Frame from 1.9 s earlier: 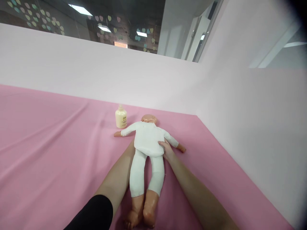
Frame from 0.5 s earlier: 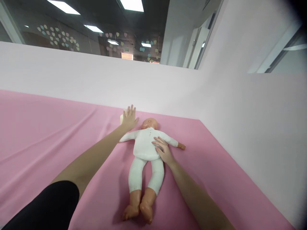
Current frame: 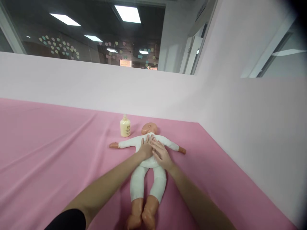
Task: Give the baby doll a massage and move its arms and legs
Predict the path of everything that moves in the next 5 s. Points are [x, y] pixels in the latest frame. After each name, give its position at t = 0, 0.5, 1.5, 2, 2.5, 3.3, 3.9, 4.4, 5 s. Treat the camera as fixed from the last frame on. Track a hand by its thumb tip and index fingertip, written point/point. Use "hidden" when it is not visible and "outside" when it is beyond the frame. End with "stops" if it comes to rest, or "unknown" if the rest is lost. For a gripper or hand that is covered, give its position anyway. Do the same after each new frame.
left hand: [155, 149]/[156, 138] [156, 148]/[158, 139] [149, 148]/[151, 140] [140, 142]/[139, 138] [146, 146]/[148, 140] [141, 144]/[144, 139] [148, 149]/[151, 141] [150, 152]/[152, 142] [148, 149]/[151, 143]
right hand: [153, 152]/[149, 144] [146, 143]/[144, 136] [150, 147]/[150, 138] [166, 143]/[169, 139] [145, 157]/[146, 145] [167, 144]/[168, 139] [144, 159]/[148, 144] [156, 147]/[155, 139] [151, 159]/[152, 155]

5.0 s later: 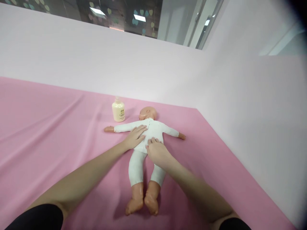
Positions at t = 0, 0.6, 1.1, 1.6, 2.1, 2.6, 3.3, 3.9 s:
left hand: [145, 135]/[148, 129] [152, 148]/[149, 146] [148, 144]/[147, 142] [148, 140]/[147, 138] [148, 138]/[147, 137] [147, 135]/[148, 133] [147, 132]/[147, 131] [146, 132]/[147, 123]
right hand: [148, 146]/[149, 141] [156, 144]/[155, 147] [151, 141]/[148, 141] [152, 138]/[149, 137] [152, 136]/[151, 132] [151, 135]/[150, 136] [153, 133]/[150, 131] [154, 133]/[152, 125]

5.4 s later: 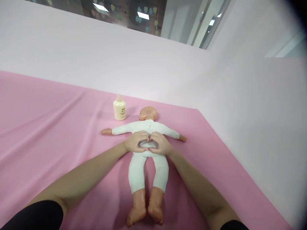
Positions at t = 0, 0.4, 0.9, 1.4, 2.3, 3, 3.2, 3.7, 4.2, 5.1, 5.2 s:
left hand: [149, 149]/[148, 144] [147, 144]/[148, 143] [147, 143]/[145, 141] [143, 141]/[146, 140] [144, 133]/[146, 131] [144, 132]/[145, 129] [144, 131]/[146, 130] [143, 130]/[146, 128] [147, 150]/[149, 145] [144, 144]/[149, 143] [146, 142]/[149, 142]
right hand: [148, 149]/[149, 144] [150, 144]/[150, 143] [151, 144]/[155, 143] [153, 140]/[154, 139] [152, 138]/[152, 139] [155, 133]/[152, 132] [155, 133]/[153, 132] [155, 133]/[153, 127] [154, 150]/[149, 145] unknown

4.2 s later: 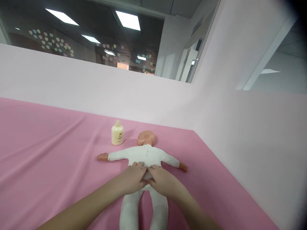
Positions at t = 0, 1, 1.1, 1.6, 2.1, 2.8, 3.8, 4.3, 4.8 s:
baby doll in white outfit: [146, 176] [146, 174] [146, 174] [146, 174] [145, 174] [145, 175] [146, 175] [148, 174] [150, 171]
left hand: [144, 180]/[147, 173] [141, 172]/[146, 170] [143, 170]/[147, 169] [144, 166]/[147, 167] [146, 163]/[148, 162] [145, 159]/[147, 158] stops

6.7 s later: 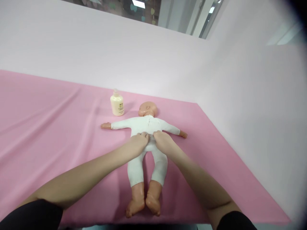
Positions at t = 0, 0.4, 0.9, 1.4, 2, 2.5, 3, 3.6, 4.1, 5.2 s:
left hand: [141, 142]/[146, 140] [143, 137]/[146, 138] [143, 136]/[146, 137] [144, 129]/[145, 126] [143, 127]/[144, 127] [142, 126]/[144, 122] [143, 127]/[147, 123] [144, 130]/[150, 125] [144, 128]/[148, 121] [148, 137]/[147, 139]
right hand: [159, 139]/[155, 141] [158, 134]/[154, 134] [156, 132]/[154, 134] [155, 130]/[153, 128] [157, 128]/[154, 125] [153, 129]/[153, 122] [156, 129]/[149, 126] [150, 131]/[150, 122] [151, 130]/[152, 120] [147, 141]/[149, 140]

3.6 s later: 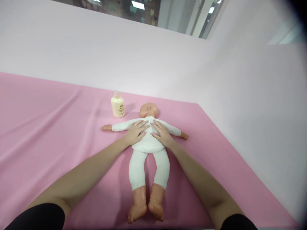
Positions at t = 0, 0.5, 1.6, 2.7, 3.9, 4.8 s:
left hand: [145, 132]/[151, 126] [145, 130]/[149, 122] [149, 140]/[148, 141] [148, 131]/[150, 125] [148, 130]/[148, 129] [147, 129]/[149, 125]
right hand: [151, 133]/[151, 124] [152, 132]/[153, 122] [149, 143]/[150, 142] [154, 129]/[151, 124] stops

